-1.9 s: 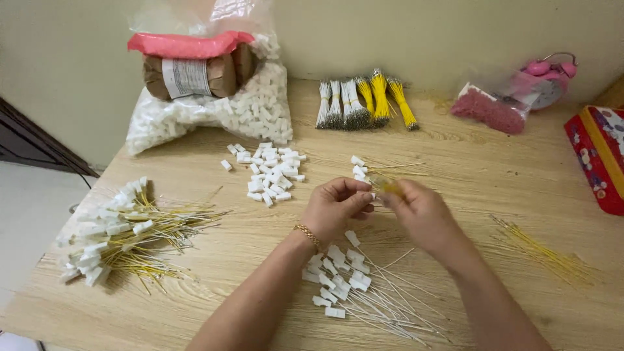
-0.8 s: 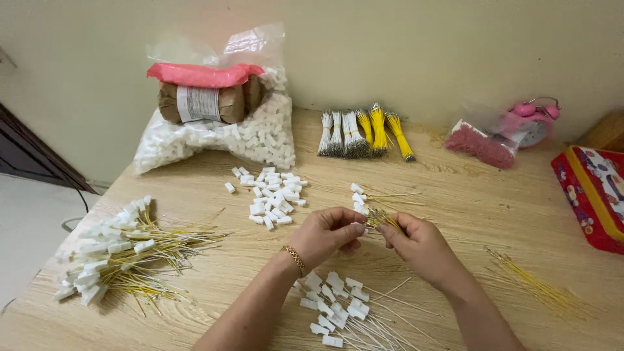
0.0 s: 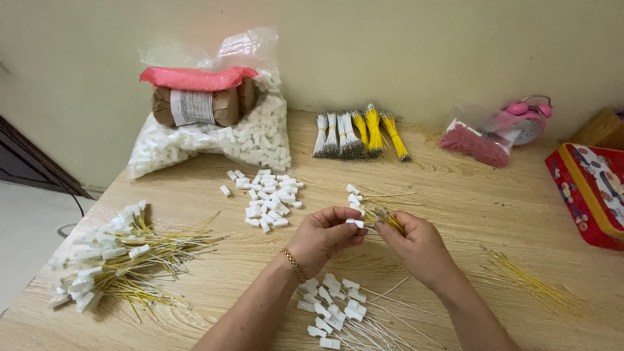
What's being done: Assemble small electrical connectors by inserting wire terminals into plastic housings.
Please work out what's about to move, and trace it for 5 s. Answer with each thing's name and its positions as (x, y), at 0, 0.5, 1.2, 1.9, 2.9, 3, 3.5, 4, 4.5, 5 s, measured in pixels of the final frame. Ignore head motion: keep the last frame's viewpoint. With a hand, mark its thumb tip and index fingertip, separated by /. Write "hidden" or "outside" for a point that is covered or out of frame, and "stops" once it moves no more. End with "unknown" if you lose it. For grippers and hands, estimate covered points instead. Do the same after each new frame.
bunch of yellow wires: (390, 220) (384, 221) (382, 223) (388, 223) (380, 229) (376, 228) (441, 191) (396, 221) (382, 224) (377, 226)
white connector with wire: hidden hidden hidden hidden hidden hidden hidden (359, 251) (353, 233) (358, 227)
left hand: (352, 228)/(356, 216) (355, 231)/(358, 220) (357, 227)/(358, 217) (357, 225)/(358, 215) (363, 232)/(362, 224) (360, 231)/(360, 226) (356, 241)/(368, 215) (344, 285)/(346, 275) (344, 241)/(350, 235) (356, 232)/(358, 231)
right hand: (381, 229)/(380, 235) (378, 231)/(374, 235) (377, 233)/(374, 231) (384, 232)/(383, 227) (379, 236)/(376, 232) (375, 235)/(380, 233) (429, 191)/(429, 183) (384, 239)/(384, 229) (371, 232)/(373, 235) (369, 235)/(369, 239)

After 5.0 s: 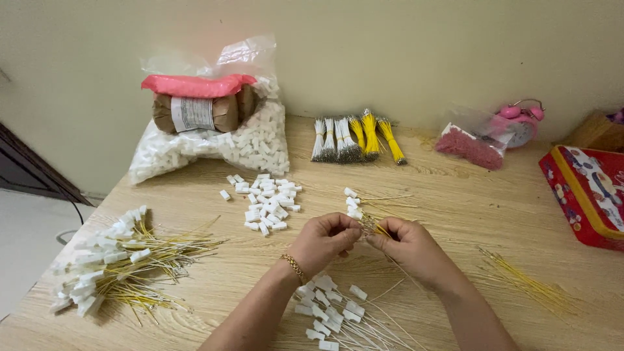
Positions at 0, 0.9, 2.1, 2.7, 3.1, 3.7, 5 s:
bunch of yellow wires: (378, 228) (388, 226) (450, 191) (401, 216) (391, 223) (393, 219) (380, 224)
white connector with wire: hidden hidden hidden (354, 230) (357, 226) (358, 222) (367, 231)
left hand: (358, 234)/(359, 234) (353, 225)/(355, 221) (369, 257)/(364, 223) (354, 236)/(356, 222) (351, 225)/(355, 217) (351, 220)/(353, 214) (362, 228)/(362, 223)
right hand: (370, 238)/(370, 242) (372, 234)/(375, 238) (440, 193)/(434, 181) (386, 225)/(383, 223) (379, 230)/(379, 240) (379, 223)/(377, 235) (377, 233)/(376, 234)

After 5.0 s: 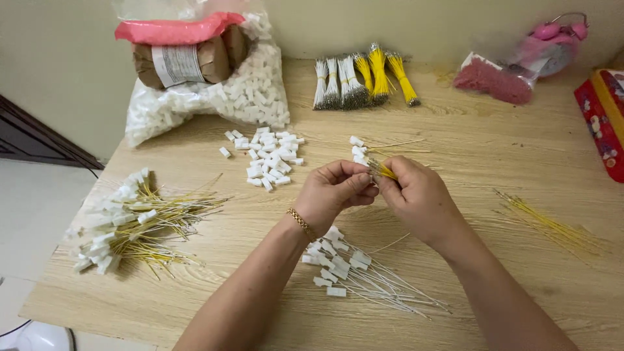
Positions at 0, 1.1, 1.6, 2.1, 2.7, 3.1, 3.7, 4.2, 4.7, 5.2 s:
bunch of yellow wires: (384, 171) (392, 197) (385, 198) (393, 198) (389, 196) (391, 193) (385, 194) (392, 177) (409, 177) (398, 191)
white connector with wire: (371, 178) (350, 185) hidden hidden hidden hidden hidden hidden hidden hidden
white connector with wire: hidden (319, 223) (326, 182) (319, 179) (329, 177) (330, 176) (340, 181) (343, 178) (339, 190) (339, 190)
left hand: (366, 177)/(366, 171) (331, 238)/(333, 231) (356, 209)/(359, 202) (353, 203)/(354, 191) (348, 191)/(356, 188) (346, 187)/(353, 189) (356, 189)/(361, 191) (361, 182)/(358, 180) (360, 264)/(360, 248) (357, 229)/(361, 222)
right hand: (380, 180)/(380, 181) (388, 195)/(376, 203) (379, 208)/(372, 209) (383, 210)/(380, 205) (380, 208)/(378, 200) (383, 206)/(381, 201) (381, 208)/(379, 205) (394, 186)/(385, 190) (404, 181)/(405, 187) (387, 202)/(381, 201)

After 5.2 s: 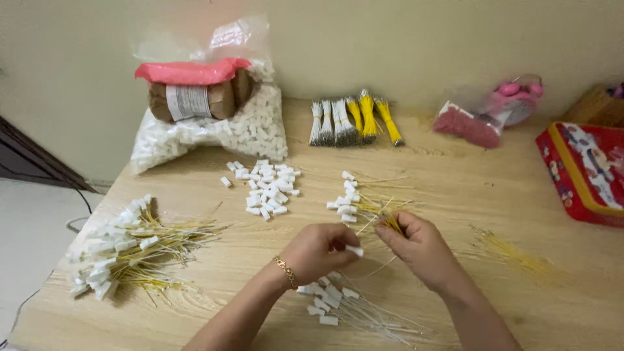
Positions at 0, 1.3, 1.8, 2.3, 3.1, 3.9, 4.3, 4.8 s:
bunch of yellow wires: (392, 223) (389, 227) (384, 228) (408, 202) (369, 225) (375, 212) (379, 208) (379, 208)
white connector with wire: (354, 251) (359, 224) (365, 224) (346, 237) (346, 237) (346, 237) hidden hidden
white connector with wire: hidden hidden hidden hidden hidden (326, 232) (357, 213) (357, 214)
left hand: (353, 259)/(357, 252) (354, 224)/(357, 216) (357, 224)/(360, 218) (358, 215)/(356, 208) (331, 261)/(333, 259) (336, 245)/(340, 241) (355, 216)/(359, 211) (352, 213)/(356, 210)
right hand: (382, 233)/(376, 232) (380, 236)/(377, 232) (383, 239)/(381, 228) (408, 208)/(401, 209) (361, 232)/(360, 241) (366, 223)/(361, 215) (366, 218)/(365, 215) (368, 217)/(365, 216)

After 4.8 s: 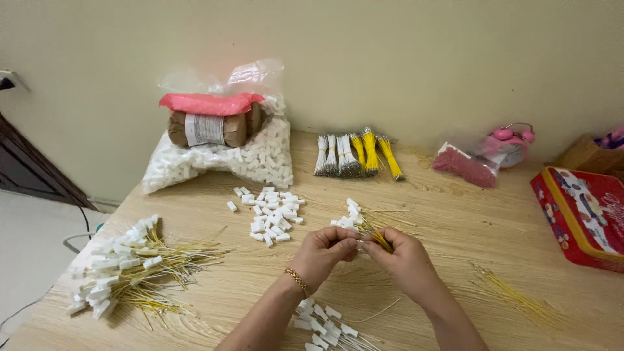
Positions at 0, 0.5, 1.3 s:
left hand: (354, 243)/(358, 240) (345, 238)/(349, 226) (344, 239)/(349, 232)

